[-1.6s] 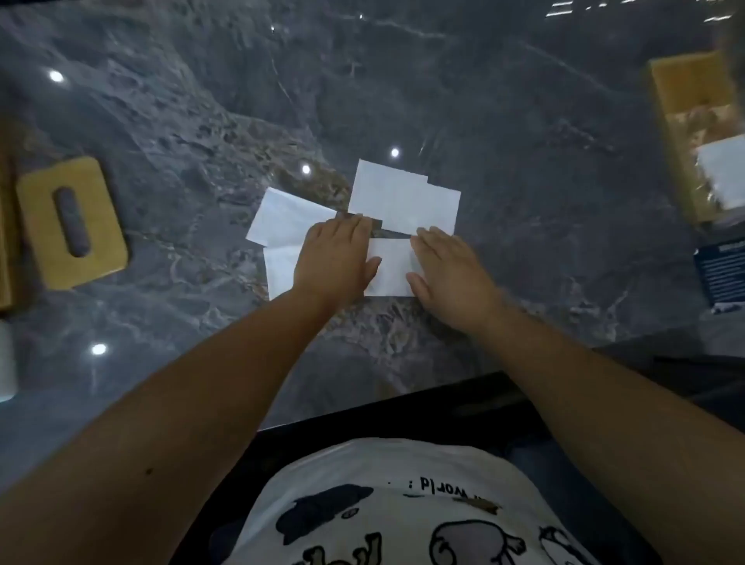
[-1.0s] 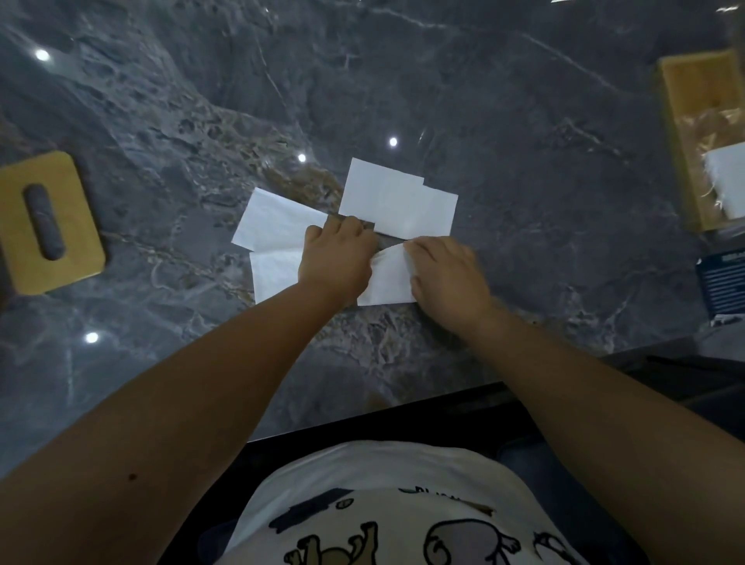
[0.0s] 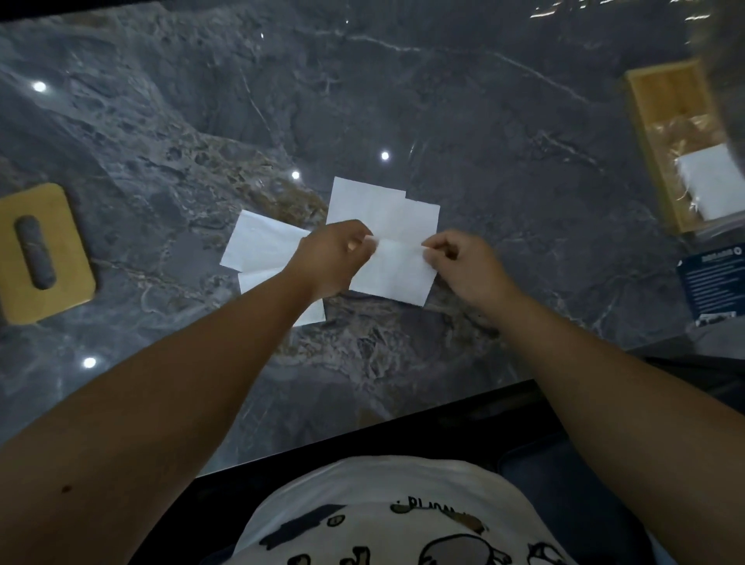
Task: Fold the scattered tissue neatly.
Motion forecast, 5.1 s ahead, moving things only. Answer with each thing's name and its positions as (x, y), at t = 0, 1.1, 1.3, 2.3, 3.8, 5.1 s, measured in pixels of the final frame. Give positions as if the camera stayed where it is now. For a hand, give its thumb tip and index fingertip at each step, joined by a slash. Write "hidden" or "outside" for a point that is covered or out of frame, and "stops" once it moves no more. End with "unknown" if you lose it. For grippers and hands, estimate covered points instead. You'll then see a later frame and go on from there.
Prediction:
white folded tissues: (393, 271) (400, 229) (399, 230) (372, 220) (356, 225) (282, 302)
left hand: (374, 236)/(369, 248) (376, 195)/(367, 190) (378, 199)/(369, 188) (351, 186)/(348, 190) (334, 205)/(332, 197) (248, 274)/(248, 271)
right hand: (427, 250)/(423, 248) (430, 207)/(432, 200) (432, 212)/(433, 207) (405, 206)/(403, 204) (387, 204)/(384, 190) (307, 269)/(303, 269)

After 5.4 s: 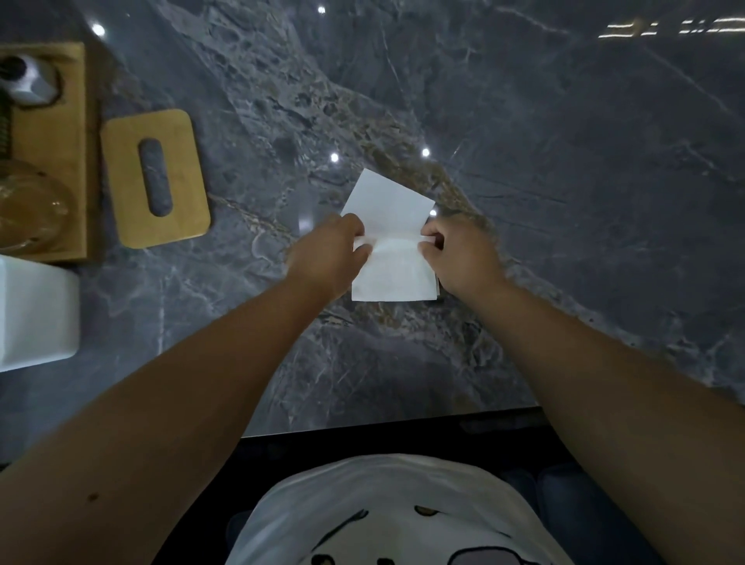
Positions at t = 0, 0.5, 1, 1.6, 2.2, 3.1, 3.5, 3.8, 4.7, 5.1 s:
white folded tissues: (395, 270) (393, 275) (384, 243) (384, 221) (383, 234) (304, 213) (253, 261) (257, 276) (284, 254) (283, 263)
left hand: (367, 240)/(358, 231) (367, 248)/(359, 240) (366, 200)/(364, 198) (371, 180)/(369, 178) (365, 199)/(364, 193) (268, 211)/(297, 235) (234, 273)/(255, 254) (230, 278)/(248, 264) (267, 273)/(254, 252) (270, 284)/(248, 255)
right hand: (423, 239)/(423, 233) (422, 251)/(427, 245) (421, 227)/(421, 222) (417, 206)/(425, 192) (410, 215)/(415, 189) (350, 222)/(352, 223) (267, 294)/(294, 263) (268, 278)/(257, 237) (295, 258)/(296, 224) (291, 271)/(293, 249)

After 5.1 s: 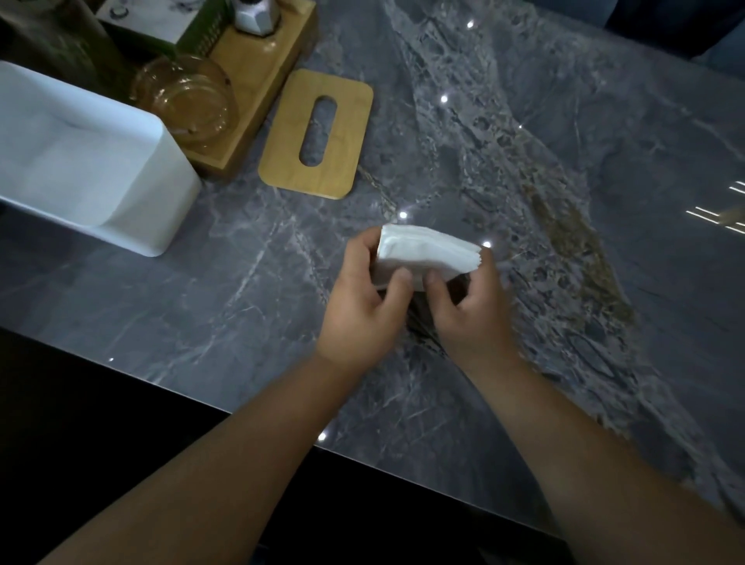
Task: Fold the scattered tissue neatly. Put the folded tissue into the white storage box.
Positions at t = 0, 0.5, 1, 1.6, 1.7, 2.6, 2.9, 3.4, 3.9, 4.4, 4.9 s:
white folded tissues: (426, 255) (428, 278) (425, 273) (397, 270) (382, 270) (19, 143) (48, 141) (93, 176) (88, 176) (77, 162) (48, 161)
left hand: (405, 270)/(391, 231) (395, 278)/(398, 266) (398, 280)/(395, 261) (325, 249)/(332, 233) (297, 246)/(311, 231) outside outside/(7, 178) (49, 201)/(58, 218) (19, 185)/(39, 211) (69, 179)/(39, 235) outside/(3, 139)
right hand: (428, 267)/(443, 245) (431, 275)/(442, 260) (432, 281)/(442, 266) (427, 244)/(410, 221) (411, 239)/(387, 212) (16, 99)/(40, 104) (59, 108)/(78, 113) (109, 143)/(117, 145) (130, 155)/(130, 156) (167, 205)/(162, 203) (108, 112)/(144, 139)

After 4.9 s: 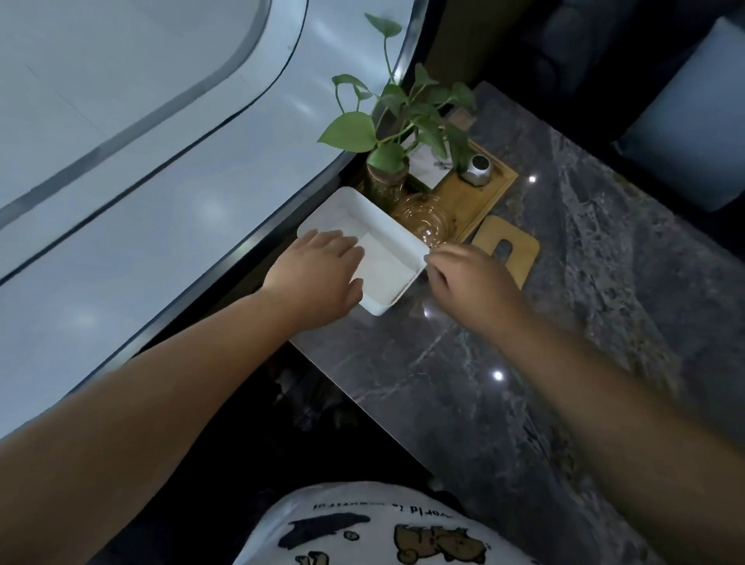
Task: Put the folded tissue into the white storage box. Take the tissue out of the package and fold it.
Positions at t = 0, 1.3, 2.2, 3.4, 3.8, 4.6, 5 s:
left hand: (359, 276)/(357, 247) outside outside outside outside outside outside
right hand: (435, 266)/(438, 278) outside outside outside outside outside outside

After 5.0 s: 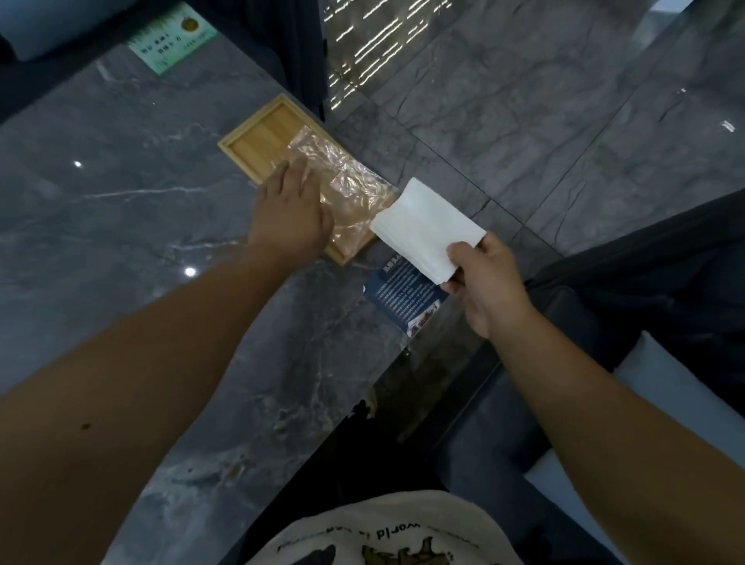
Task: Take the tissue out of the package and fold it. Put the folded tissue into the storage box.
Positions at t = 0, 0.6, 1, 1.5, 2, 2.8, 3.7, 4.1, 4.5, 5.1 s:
white tissue stack: (427, 230) (84, 363) outside outside outside outside outside outside outside outside
left hand: (326, 201)/(311, 165) (36, 395)/(55, 361) outside outside outside outside outside outside outside outside
right hand: (449, 245)/(451, 228) (130, 386)/(124, 352) outside outside outside outside outside outside outside outside

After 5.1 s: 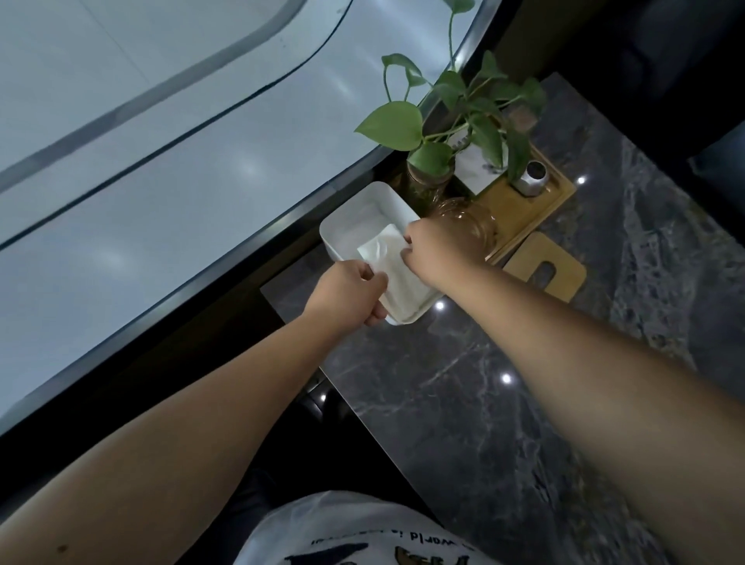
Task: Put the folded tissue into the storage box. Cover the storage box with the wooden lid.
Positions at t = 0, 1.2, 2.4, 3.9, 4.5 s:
white tissue stack: (397, 270) (394, 270) (424, 296) stops
wooden lid with slot: (541, 276) (541, 276) (541, 276) (561, 351) (415, 285)
left hand: (381, 274)/(381, 291) (379, 291)/(360, 302) (484, 340)/(493, 308) (547, 374)/(536, 335) (397, 334)/(391, 285)
right hand: (408, 244)/(415, 244) (427, 305)/(428, 313) (516, 365)/(529, 331) (617, 381)/(624, 355) (458, 282)/(464, 244)

